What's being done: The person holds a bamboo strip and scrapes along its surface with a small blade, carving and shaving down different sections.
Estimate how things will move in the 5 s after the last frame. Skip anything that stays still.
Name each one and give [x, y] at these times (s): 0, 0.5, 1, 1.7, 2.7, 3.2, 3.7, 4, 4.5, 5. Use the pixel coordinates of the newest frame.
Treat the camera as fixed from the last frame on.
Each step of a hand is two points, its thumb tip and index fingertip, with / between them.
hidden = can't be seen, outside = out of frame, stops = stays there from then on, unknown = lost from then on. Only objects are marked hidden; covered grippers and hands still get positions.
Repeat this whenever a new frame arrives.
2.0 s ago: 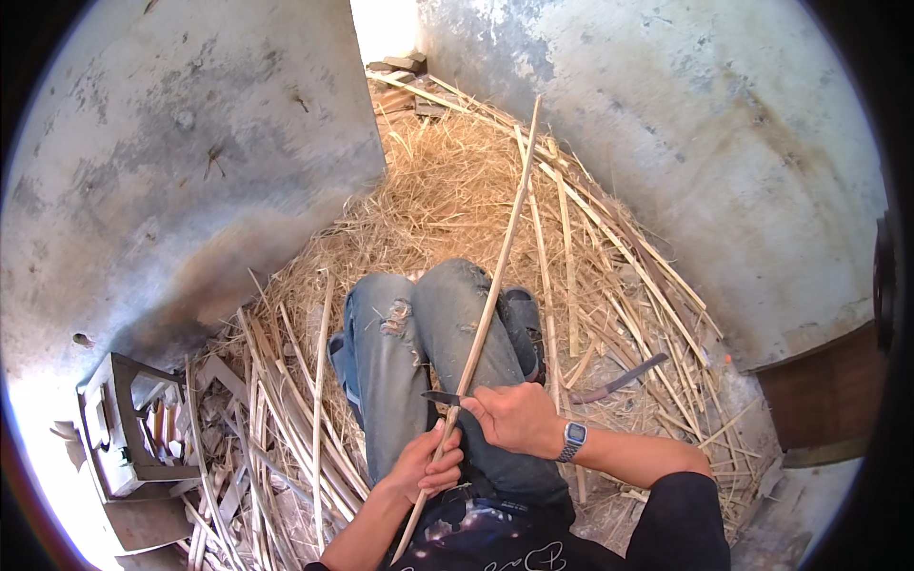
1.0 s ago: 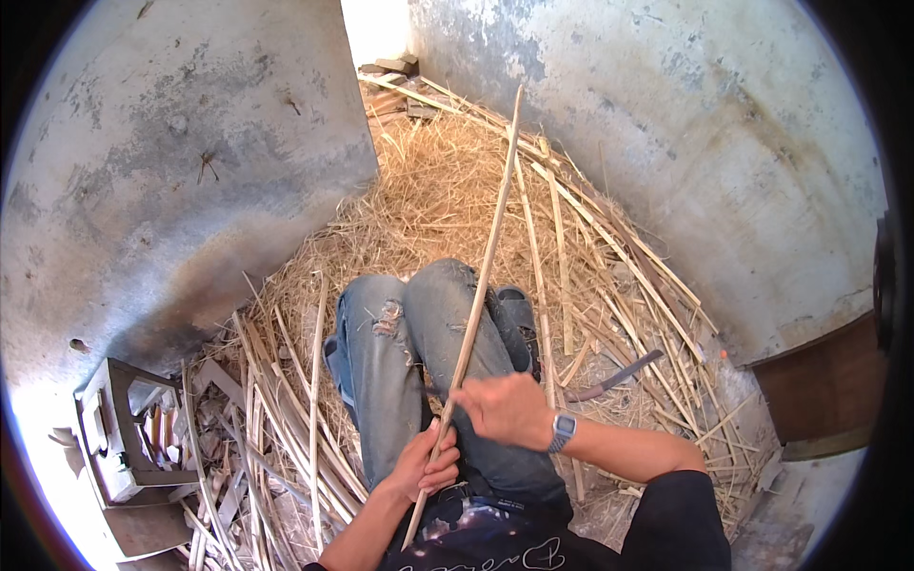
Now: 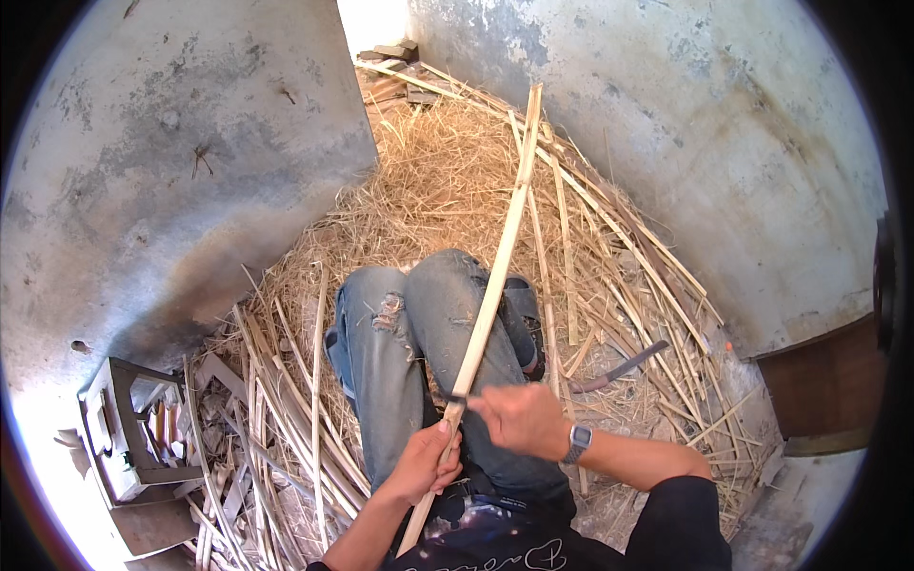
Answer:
long bamboo strip: [486, 317] [483, 325] [485, 328] [475, 329] stops
small knife with pink handle: [468, 401] [523, 225] [528, 264] [478, 365] [495, 380] [504, 316] [470, 374] [473, 358] [496, 304] [484, 303]
left hand: [445, 422]/[458, 450] [447, 443]/[453, 462] [444, 435]/[455, 459] [432, 424]/[444, 451] [436, 409]/[449, 435] [435, 410]/[450, 437] [435, 417]/[450, 445] [437, 415]/[452, 442] [435, 426]/[450, 453] [430, 432]/[445, 460]
right hand: [483, 394]/[493, 400] [528, 229]/[534, 248] [524, 281]/[530, 296] [487, 352]/[496, 356] [496, 393]/[500, 378] [499, 340]/[517, 336] [478, 381]/[496, 373] [487, 351]/[507, 342] [497, 331]/[511, 325] [489, 319]/[507, 314]

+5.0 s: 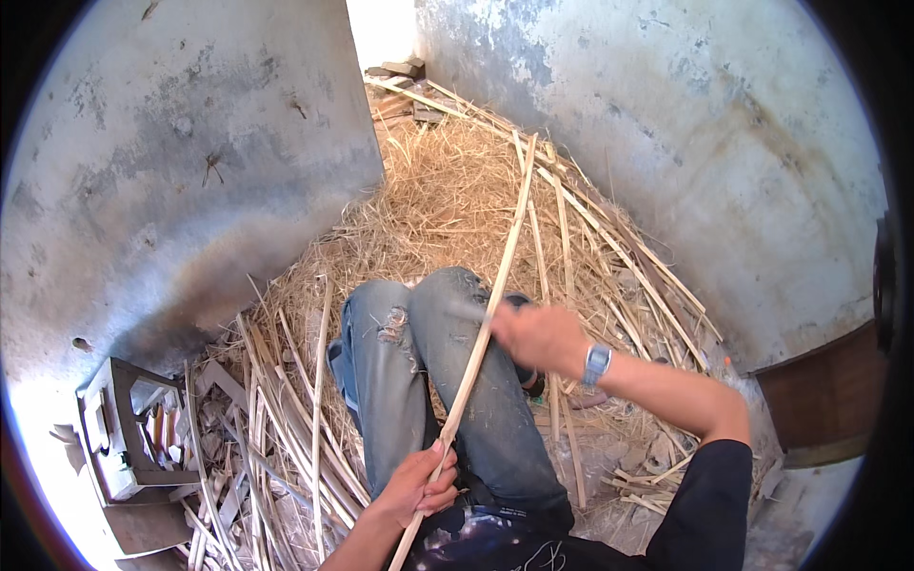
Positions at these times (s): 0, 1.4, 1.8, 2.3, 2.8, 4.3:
long bamboo strip: [480, 348] [486, 351] [488, 349] [486, 348] [485, 349] [496, 338]
small knife with pink handle: [488, 317] [531, 276] [544, 262] [516, 304] [522, 276] [499, 361]
left hand: [432, 441]/[447, 469] [430, 478]/[441, 499] [433, 481]/[441, 499] [439, 483]/[445, 491] [435, 485]/[440, 492] [455, 464]/[456, 469]
right hand: [493, 333]/[511, 328] [524, 295]/[541, 295] [535, 281]/[549, 287] [520, 303]/[532, 295] [527, 284]/[542, 284] [502, 363]/[519, 374]

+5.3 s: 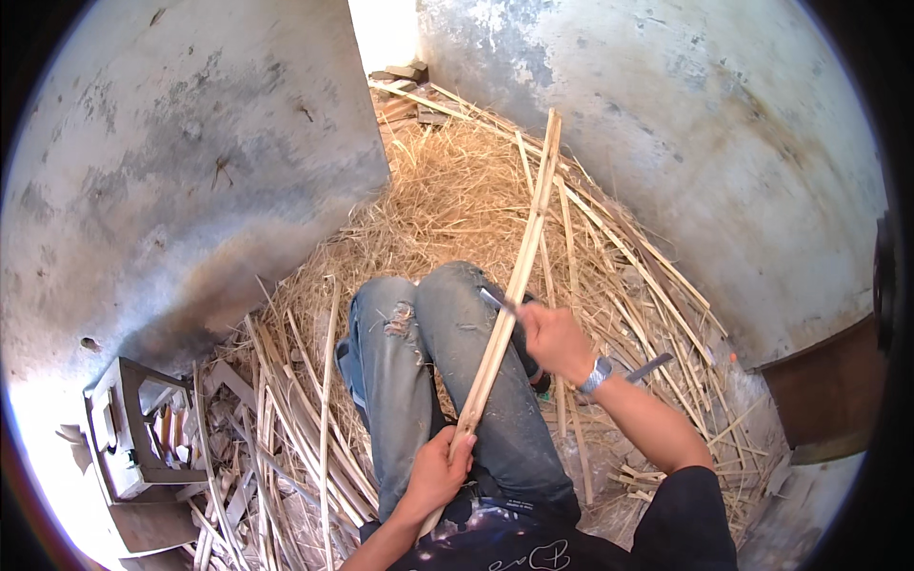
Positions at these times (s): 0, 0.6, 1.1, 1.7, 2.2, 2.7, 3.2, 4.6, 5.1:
long bamboo strip: [504, 323] [501, 317] [481, 292] [473, 284] [476, 309] [475, 305] [477, 311] [485, 301] [487, 306]
small knife with pink handle: [514, 310] [535, 354] [495, 353] [466, 360] [507, 279] [471, 326] [497, 286] [515, 295] [537, 210]
left hand: [472, 439]/[468, 450] [479, 415]/[476, 415] [466, 396]/[463, 377] [455, 401]/[449, 377] [439, 433]/[435, 416] [440, 435]/[434, 418] [445, 427]/[440, 412] [451, 417]/[448, 395] [440, 441]/[437, 404]
right hand: [521, 313]/[530, 330] [511, 362]/[523, 364] [475, 366]/[479, 349] [458, 369]/[462, 356] [512, 277]/[522, 294] [481, 314]/[498, 324] [502, 291]/[509, 301] [518, 300]/[515, 299] [544, 223]/[531, 192]

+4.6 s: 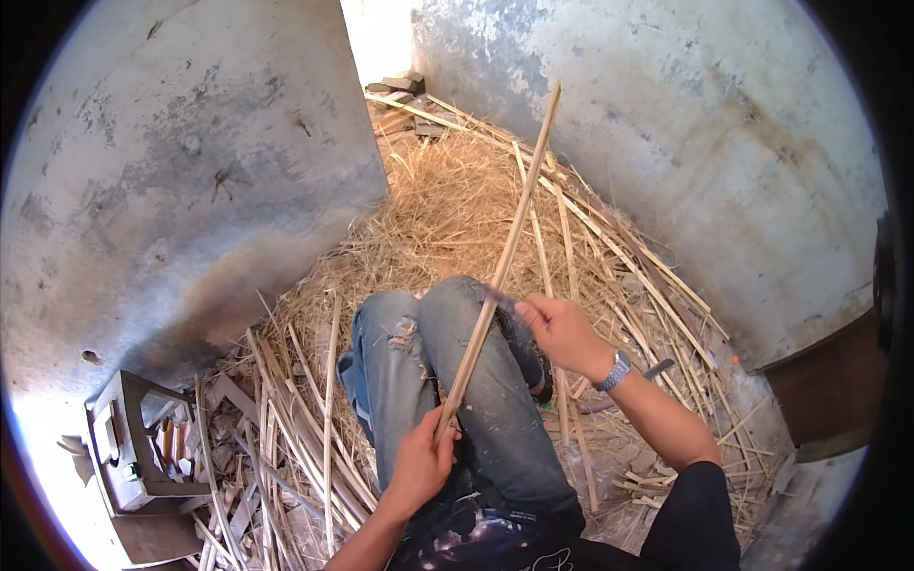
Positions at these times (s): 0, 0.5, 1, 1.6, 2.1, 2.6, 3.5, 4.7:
long bamboo strip: [486, 314] [487, 318] [482, 327] [494, 332] [481, 332] [482, 329] [481, 327] [460, 229]
small knife with pink handle: [516, 307] [535, 221] [516, 285] [540, 234] [499, 296] [509, 287] [510, 271] [477, 224]
left hand: [454, 429]/[451, 408] [444, 453]/[439, 417] [450, 452]/[444, 420] [459, 464]/[443, 427] [450, 469]/[450, 486] [446, 465]/[451, 491] [441, 461]/[452, 491] [403, 416]/[439, 443]
right hand: [519, 312]/[515, 311] [543, 234]/[529, 203] [530, 293]/[503, 264] [542, 239]/[527, 221] [508, 299]/[494, 279] [516, 299]/[505, 276] [511, 285]/[497, 261] [431, 251]/[443, 176]

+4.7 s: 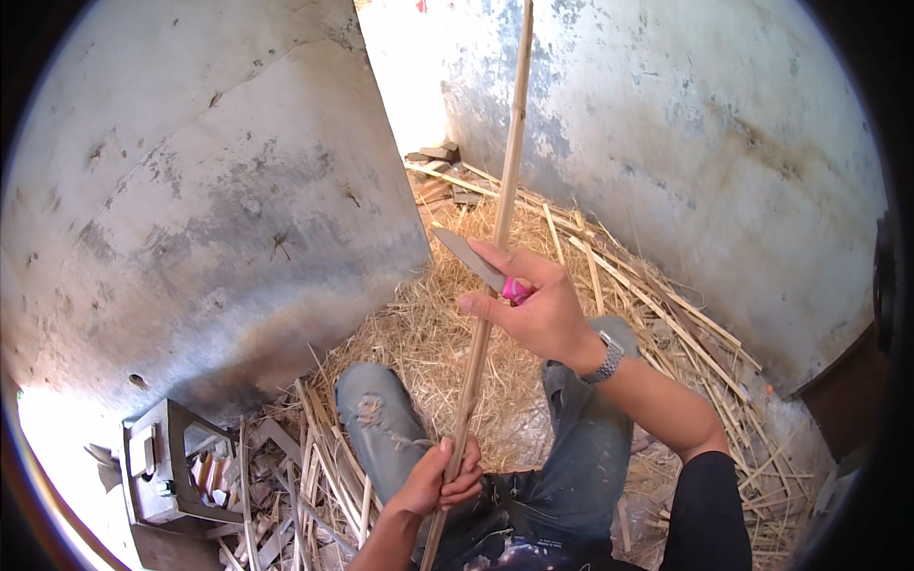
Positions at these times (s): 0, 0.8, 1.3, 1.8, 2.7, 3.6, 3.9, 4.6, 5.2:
long bamboo strip: [490, 288] [467, 268] [471, 269] [482, 254] [479, 256] [489, 276] [478, 283] [472, 293] [477, 293]
small knife with pink handle: [500, 283] [490, 246] [479, 293] [542, 217] [476, 271] [510, 279] [495, 292] [502, 252] [500, 266]
left hand: [442, 436]/[471, 464] [455, 327]/[468, 323] [447, 349]/[459, 347] [447, 375]/[460, 372] [456, 351]/[468, 336] [471, 360]/[480, 334] [467, 359]/[474, 338] [461, 357]/[471, 340] [461, 362]/[471, 346]
right hand: [466, 304]/[474, 247] [499, 279]/[470, 263] [491, 302]/[463, 289] [520, 210]/[523, 206] [475, 268]/[488, 284] [508, 288]/[532, 294] [497, 289]/[522, 296] [486, 278]/[511, 282] [499, 285]/[478, 274]

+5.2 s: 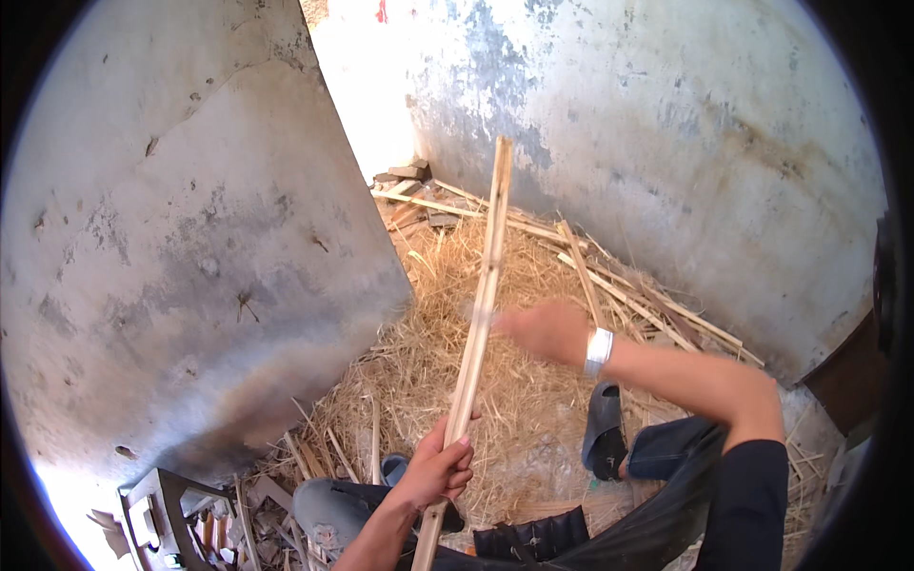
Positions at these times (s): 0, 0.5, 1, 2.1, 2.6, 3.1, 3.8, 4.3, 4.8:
long bamboo strip: [471, 357] [443, 363] [436, 370] [445, 361] [505, 354] [524, 360] [546, 339] [521, 338] [510, 343]
small knife with pink handle: [494, 320] [464, 371] [454, 380] [527, 191] [554, 278] [616, 240] [579, 271] [546, 287] [498, 395]
left hand: [464, 440]/[471, 417] [451, 421]/[456, 402] [449, 428]/[454, 411] [454, 428]/[461, 408] [494, 453]/[502, 434] [506, 463]/[515, 442] [517, 450]/[518, 427] [504, 436]/[502, 414] [502, 428]/[504, 412]
right hand: [495, 343]/[468, 331] [456, 380]/[482, 367] [454, 370]/[481, 365] [503, 203]/[508, 235] [518, 287]/[524, 269] [589, 243]/[597, 260] [583, 270]/[592, 295] [547, 294]/[551, 315] [504, 391]/[519, 397]

